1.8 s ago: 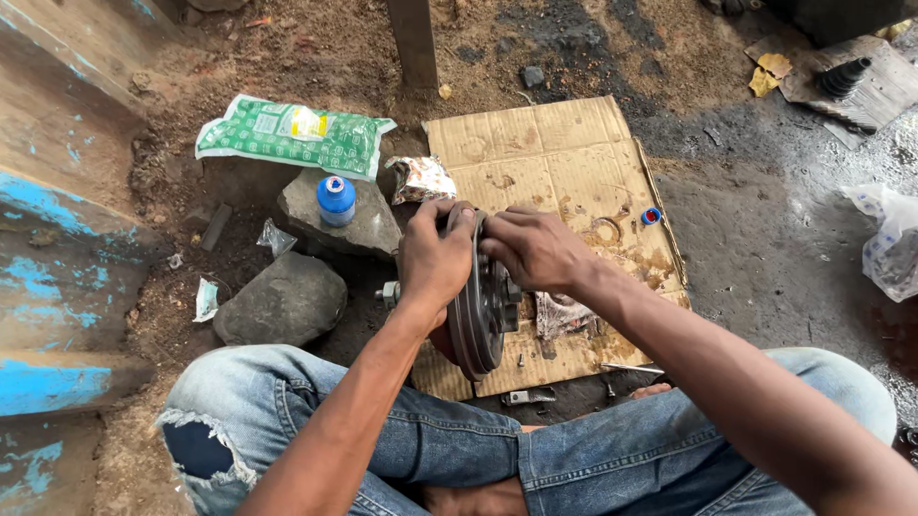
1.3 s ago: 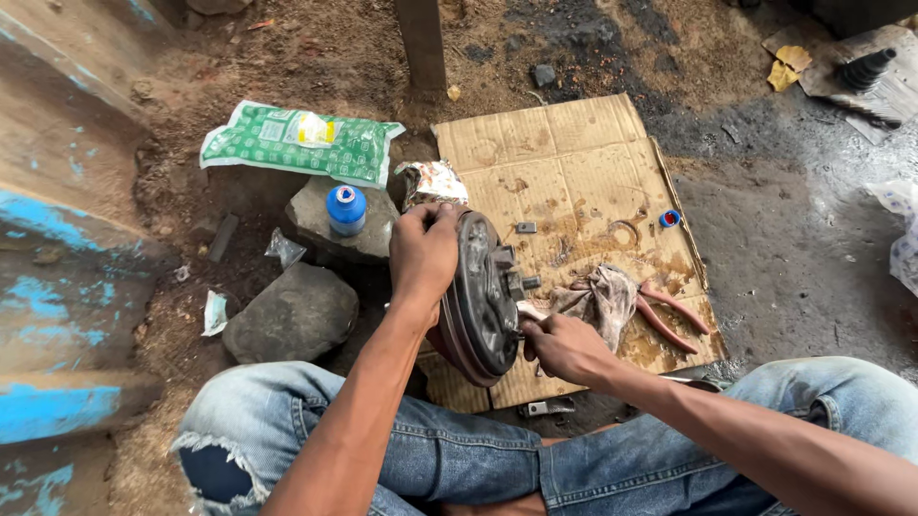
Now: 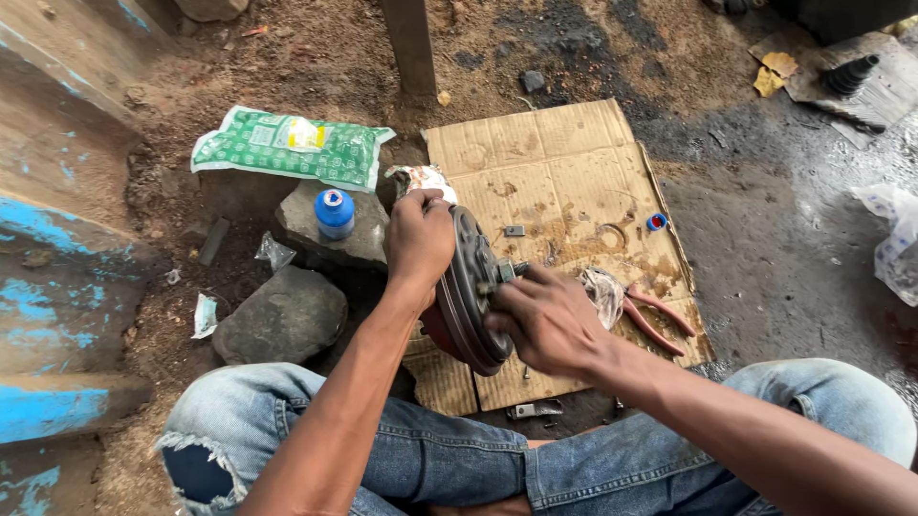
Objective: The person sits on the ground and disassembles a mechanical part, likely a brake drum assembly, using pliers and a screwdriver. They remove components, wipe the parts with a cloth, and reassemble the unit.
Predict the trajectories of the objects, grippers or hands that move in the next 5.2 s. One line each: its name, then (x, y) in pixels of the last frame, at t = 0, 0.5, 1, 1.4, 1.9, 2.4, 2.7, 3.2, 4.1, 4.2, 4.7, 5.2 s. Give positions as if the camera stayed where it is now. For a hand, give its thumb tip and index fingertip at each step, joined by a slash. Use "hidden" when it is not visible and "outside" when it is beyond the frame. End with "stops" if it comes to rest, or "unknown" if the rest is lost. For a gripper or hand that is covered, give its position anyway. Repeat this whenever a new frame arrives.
red-handled pliers: (651, 314) (638, 339) (645, 282) (581, 366) (628, 251) (540, 237) (562, 216) (601, 305) stops
left hand: (439, 202)/(439, 195) (454, 201)/(433, 191) (417, 209)/(417, 203) (415, 207)/(405, 197) (413, 214)/(411, 214) (424, 203)/(417, 204) (433, 200)/(421, 195) (464, 195)/(456, 189) (466, 194)/(449, 182) (470, 192)/(452, 179) (483, 189)/(468, 176) (482, 190)/(465, 175)
right hand: (495, 315)/(508, 309) (616, 302)/(629, 273) (652, 287)/(666, 327) (574, 351)/(575, 343) (596, 278)/(610, 252) (542, 262)/(529, 222) (582, 263)/(580, 224) (498, 300)/(496, 232) (552, 308)/(560, 280) (528, 328)/(532, 229) (500, 280)/(499, 230) (553, 274)/(562, 224)

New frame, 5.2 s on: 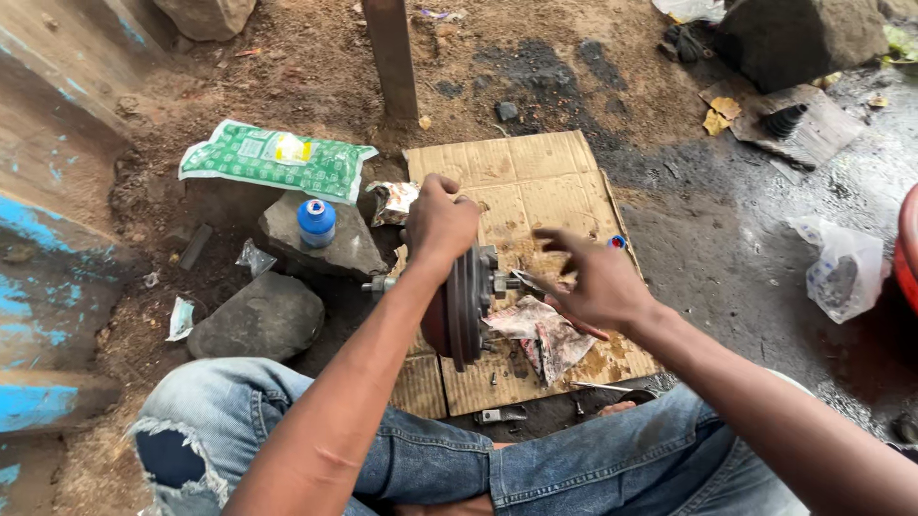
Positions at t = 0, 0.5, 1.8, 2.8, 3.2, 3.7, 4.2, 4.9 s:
left hand: (465, 202)/(449, 188) (456, 206)/(437, 194) (440, 204)/(426, 195) (446, 210)/(433, 198) (455, 206)/(438, 193) (456, 207)/(441, 194) (462, 220)/(448, 196) (457, 218)/(437, 198)
right hand: (528, 282)/(539, 236) (488, 357)/(464, 276) (506, 312)/(507, 263) (483, 250)/(514, 277) (505, 295)/(503, 246) (480, 292)/(480, 239) (500, 252)/(533, 260) (473, 301)/(487, 264)

